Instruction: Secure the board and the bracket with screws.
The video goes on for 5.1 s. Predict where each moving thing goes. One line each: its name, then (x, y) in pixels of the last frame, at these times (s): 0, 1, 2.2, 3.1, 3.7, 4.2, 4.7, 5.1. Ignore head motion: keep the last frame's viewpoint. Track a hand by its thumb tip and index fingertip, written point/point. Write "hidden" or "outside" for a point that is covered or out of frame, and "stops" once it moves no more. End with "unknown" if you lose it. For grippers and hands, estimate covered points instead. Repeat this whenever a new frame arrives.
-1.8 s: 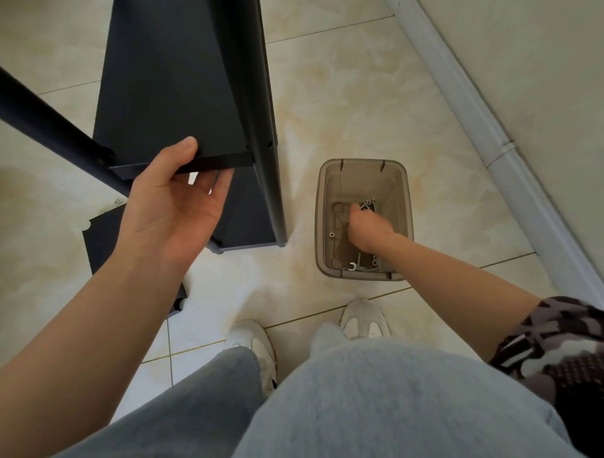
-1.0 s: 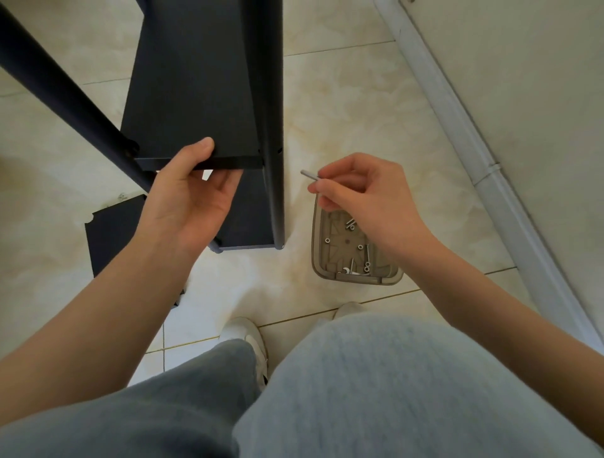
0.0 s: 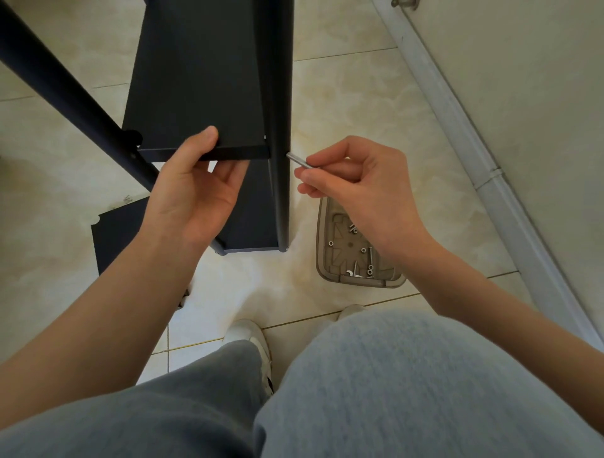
black metal shelf rack: (200, 85) (199, 83) (194, 85) (190, 85) (192, 84) (195, 84) (198, 90) (203, 104)
silver screw: (299, 161) (290, 158) (284, 157) (279, 155) hidden hidden hidden hidden
left hand: (223, 132)/(222, 129) (220, 137)/(213, 125) (216, 137)/(211, 125) (212, 137)/(210, 129) (216, 135)/(208, 135) (219, 144)/(216, 133) (219, 147)/(219, 135) (221, 162)/(225, 150)
right hand: (306, 173)/(308, 163) (286, 165)/(296, 160) (283, 160)/(287, 154) (275, 158)/(267, 114) (271, 158)/(266, 122) (273, 159)/(270, 128) (279, 168)/(265, 125) (283, 185)/(267, 144)

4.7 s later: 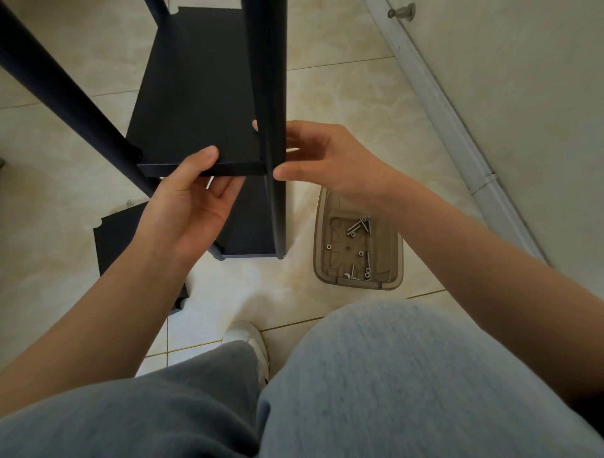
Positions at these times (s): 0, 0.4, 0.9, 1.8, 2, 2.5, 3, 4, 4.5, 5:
black metal shelf rack: (201, 99) (205, 112) (208, 112) (208, 113) (208, 116) (211, 69) (178, 42) (11, 217) (58, 237) (93, 226)
left hand: (221, 153)/(221, 141) (222, 167)/(226, 156) (219, 162)/(225, 155) (206, 172)/(224, 171) (211, 209)/(224, 211) (300, 139)/(297, 96) (187, 88)/(183, 66) outside (21, 316)/(14, 312) (141, 309)/(127, 290)
right hand: (278, 173)/(264, 132) (281, 189)/(267, 150) (280, 188)/(265, 150) (277, 184)/(263, 151) (276, 183)/(261, 151) (277, 185)/(261, 153) (221, 159)/(196, 129) (67, 261)/(60, 252) (102, 288)/(97, 279) (100, 288)/(95, 282)

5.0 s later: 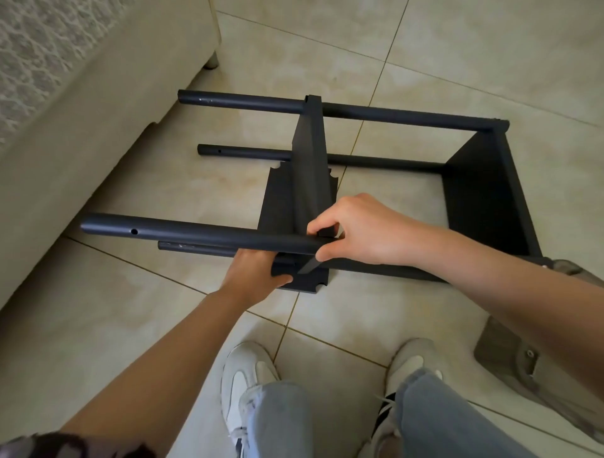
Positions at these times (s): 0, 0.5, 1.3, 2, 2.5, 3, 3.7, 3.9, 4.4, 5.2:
black metal shelf rack: (311, 179) (308, 184) (307, 185) (311, 176) (311, 175) (316, 175) (315, 176) (317, 177) (321, 183) (325, 188)
translucent brown plastic box: (545, 349) (545, 349) (545, 349) (545, 349) (545, 349) (545, 349) (545, 349) (545, 349) (545, 349) (562, 342)
left hand: (289, 274)/(283, 247) (288, 277)/(290, 264) (286, 260)/(292, 244) (321, 263)/(324, 193) (323, 264)/(328, 201) (322, 265)/(334, 195) (320, 256)/(327, 199) (317, 256)/(327, 201) (313, 252)/(325, 196) (313, 255)/(331, 212)
right hand: (311, 254)/(304, 242) (306, 258)/(307, 255) (302, 264)/(289, 216) (311, 244)/(316, 180) (308, 158)/(305, 171) (313, 157)/(313, 170) (325, 167)/(322, 173) (349, 178)/(344, 183) (494, 256)/(482, 252) (494, 336)/(522, 318)

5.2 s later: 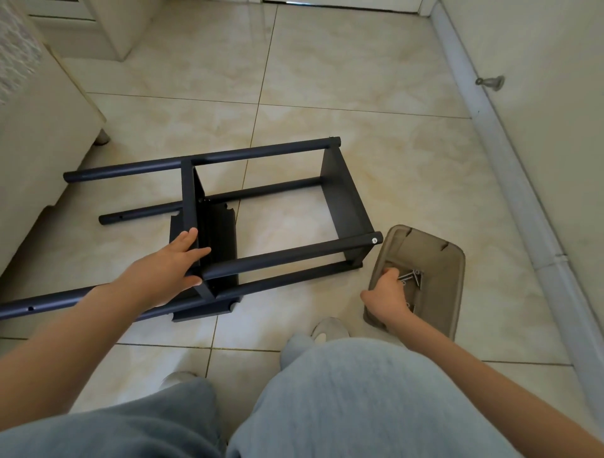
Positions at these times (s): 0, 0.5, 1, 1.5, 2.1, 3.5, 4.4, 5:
black metal shelf rack: (194, 222) (194, 222) (193, 221) (193, 221) (192, 219) (182, 216) stops
translucent brown plastic box: (417, 283) (386, 314) stops
small metal nut: hidden hidden hidden hidden (364, 284) (213, 245) (202, 257) hidden
left hand: (199, 277)/(209, 239) (200, 278)/(209, 229) (199, 278)/(205, 227) (199, 277)/(203, 230) (201, 279)/(203, 234) (190, 277)/(201, 245) stops
right hand: (365, 295)/(384, 275) (384, 284)/(378, 292) (387, 291)/(387, 296) (392, 293)/(389, 294) (363, 284)/(363, 286) (215, 245)/(211, 247) (200, 259)/(197, 262) (194, 269)/(188, 270)

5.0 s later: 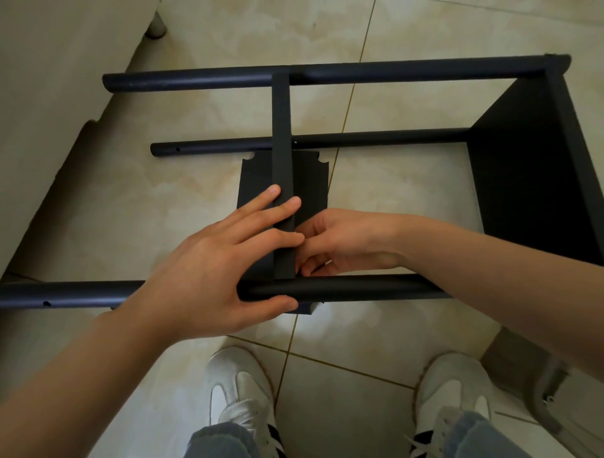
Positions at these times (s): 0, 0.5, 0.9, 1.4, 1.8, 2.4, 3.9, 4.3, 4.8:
right hand: (289, 262)/(282, 264) (289, 267)/(282, 276) (290, 269)/(283, 276) (290, 268)/(284, 276) (289, 269)/(283, 280) (290, 271)/(287, 278) (290, 271)/(282, 283) (287, 276)/(281, 286) (290, 273)/(285, 282)

